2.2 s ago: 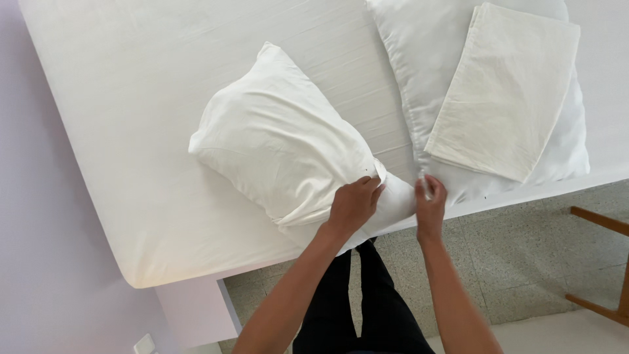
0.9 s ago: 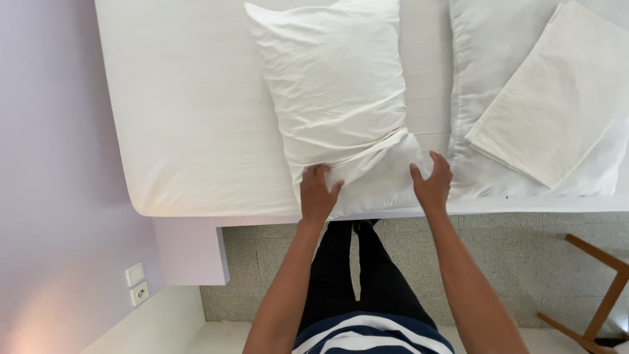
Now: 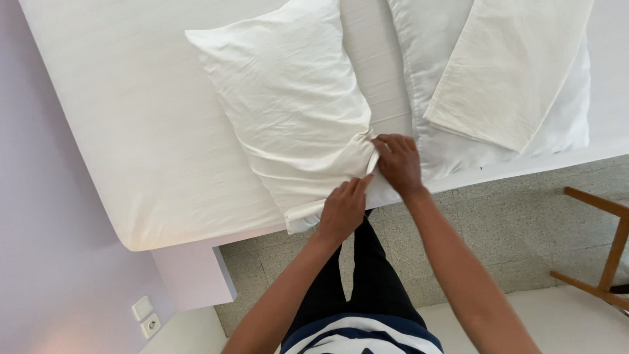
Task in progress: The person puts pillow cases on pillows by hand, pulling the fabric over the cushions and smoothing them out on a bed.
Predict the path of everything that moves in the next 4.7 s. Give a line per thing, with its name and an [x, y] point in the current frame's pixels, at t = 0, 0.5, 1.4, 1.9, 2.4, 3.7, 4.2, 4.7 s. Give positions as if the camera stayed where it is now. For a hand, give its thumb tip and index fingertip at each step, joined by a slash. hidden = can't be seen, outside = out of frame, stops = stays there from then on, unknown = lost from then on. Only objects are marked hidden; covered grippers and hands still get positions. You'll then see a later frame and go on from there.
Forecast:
white pillow in a pillowcase: [290, 110] [305, 112] [285, 117] [236, 113] [237, 116] [292, 120] [331, 118] [334, 120]
left hand: [363, 195]/[371, 177] [307, 225]/[300, 225] [251, 215]/[255, 208] [285, 204]/[206, 209] [236, 198]/[238, 192] [359, 200]/[352, 189] [372, 228]/[368, 210] [305, 214]/[300, 200]
right hand: [376, 146]/[371, 142] [395, 167]/[399, 168] [334, 164]/[351, 118] [274, 166]/[263, 149] [271, 137]/[270, 137] [378, 142]/[365, 141] [440, 191]/[429, 178] [443, 188]/[441, 186]

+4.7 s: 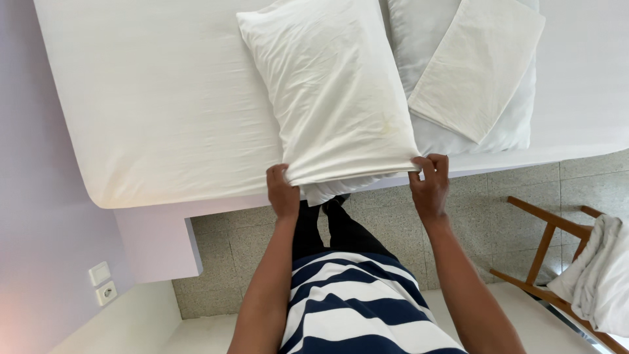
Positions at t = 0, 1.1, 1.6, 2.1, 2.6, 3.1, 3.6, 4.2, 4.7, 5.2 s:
white pillow in a pillowcase: [331, 93] [346, 78] [313, 66] [310, 72] [314, 72] [314, 97] [311, 102] [319, 94] [276, 102] [284, 101]
left hand: [290, 181]/[288, 167] [315, 181]/[295, 166] [286, 195]/[287, 193] [259, 146]/[256, 152] [234, 103]/[238, 113] [221, 161]/[239, 157] [205, 177]/[208, 174] [258, 154]/[259, 153] [185, 153]/[175, 152] [238, 190]/[248, 195]
right hand: [417, 164]/[415, 160] [387, 77]/[394, 70] [195, 147]/[182, 135] [288, 176]/[314, 179] [315, 172]/[321, 169] [344, 189]/[346, 191] [344, 200]/[338, 200] [360, 204]/[357, 210] [236, 232]/[232, 234] [372, 97]/[367, 102]

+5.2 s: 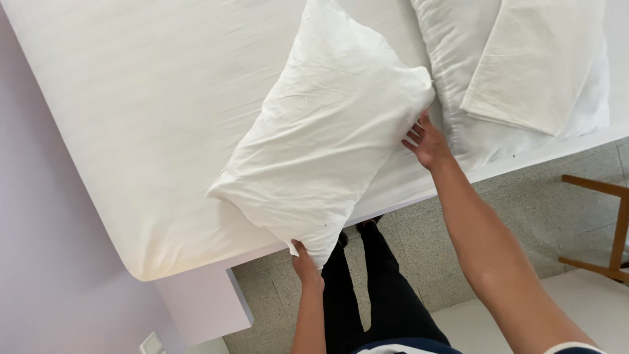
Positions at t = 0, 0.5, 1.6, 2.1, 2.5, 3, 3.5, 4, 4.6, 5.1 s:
white pillow in a pillowcase: [322, 133] [345, 149] [346, 146] [349, 162] [345, 166] [348, 148] [353, 174] [348, 166] [348, 170] [284, 95]
left hand: [293, 240]/[301, 240] [178, 263]/[214, 272] [328, 141]/[307, 127] [340, 171]/[320, 158] [319, 196]/[305, 181] [322, 133]/[305, 115] [338, 190]/[323, 174] [331, 181]/[316, 164] [271, 230]/[275, 237] [307, 208]/[317, 212]
right hand: [424, 109]/[413, 114] [464, 108]/[452, 110] [366, 122]/[369, 101] [373, 151]/[371, 133] [393, 141]/[391, 128] [328, 117]/[328, 102] [350, 171]/[349, 152] [342, 157]/[342, 135] [395, 114]/[414, 109] outside

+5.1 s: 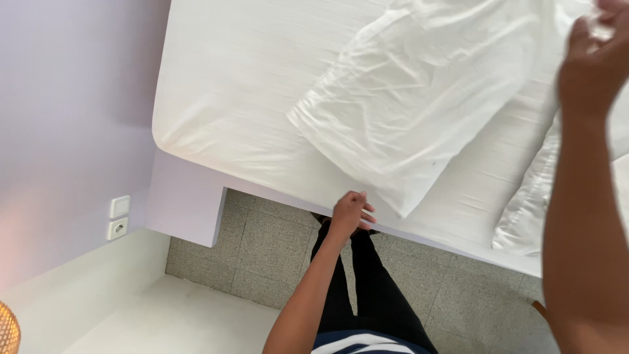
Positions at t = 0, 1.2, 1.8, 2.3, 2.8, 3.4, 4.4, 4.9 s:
white pillow in a pillowcase: [423, 84] [440, 109] [440, 104] [444, 106] [421, 108] [415, 111] [404, 112] [406, 108]
left hand: [362, 191]/[365, 200] [368, 206]/[380, 199] [404, 194]/[386, 204] [395, 180]/[408, 164] [405, 201]/[389, 194] [387, 180]/[392, 169] [395, 188]/[388, 177] [379, 178]/[384, 168]
right hand: [560, 41]/[562, 27] [510, 212]/[504, 206] [499, 182]/[490, 176] [536, 174]/[517, 164] [505, 177]/[496, 165] [488, 179]/[480, 168] [470, 173]/[457, 157] [475, 175]/[465, 160]

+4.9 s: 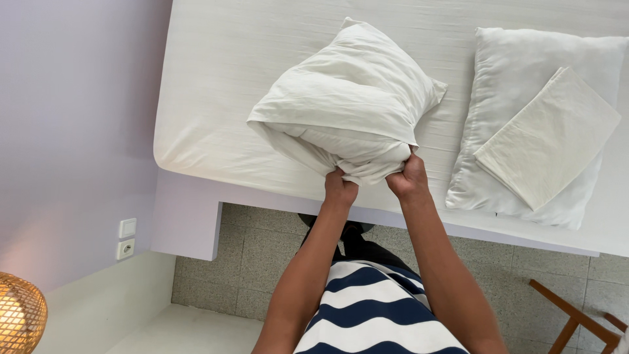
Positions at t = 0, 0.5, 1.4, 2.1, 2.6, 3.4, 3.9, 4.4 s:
white pillow in a pillowcase: [347, 100] [348, 104] [352, 111] [351, 100] [356, 103] [374, 105] [396, 109] [405, 106]
left hand: [339, 159]/[343, 153] [356, 173]/[342, 180] [355, 188]/[361, 186] [365, 153]/[368, 160] [379, 170]/[376, 174] [409, 144]/[415, 138] [385, 153]/[367, 117] [350, 130]/[343, 125]
right hand: [403, 138]/[395, 129] [406, 140]/[398, 131] [393, 149]/[399, 139] [377, 140]/[384, 135] [413, 109]/[405, 115] [447, 128]/[459, 121] [455, 125]/[470, 120] [465, 133]/[505, 123]

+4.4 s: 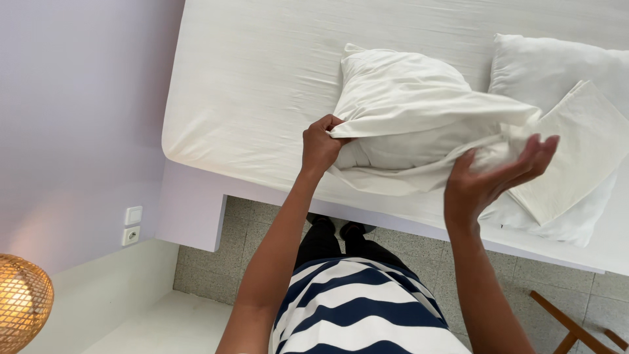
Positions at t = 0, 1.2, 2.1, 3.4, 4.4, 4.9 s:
white pillow in a pillowcase: [413, 116] [433, 142] [431, 139] [407, 149] [411, 151] [402, 149]
left hand: [355, 137]/[349, 131] [414, 145]/[424, 145] [385, 148]/[399, 139] [406, 238]/[404, 217] [423, 172]/[440, 167] [429, 183]/[427, 180]
right hand: [472, 149]/[513, 142] [411, 197]/[401, 197] [411, 175]/[431, 160] [477, 164]/[472, 160] [478, 218]/[485, 207] [466, 203]/[456, 201]

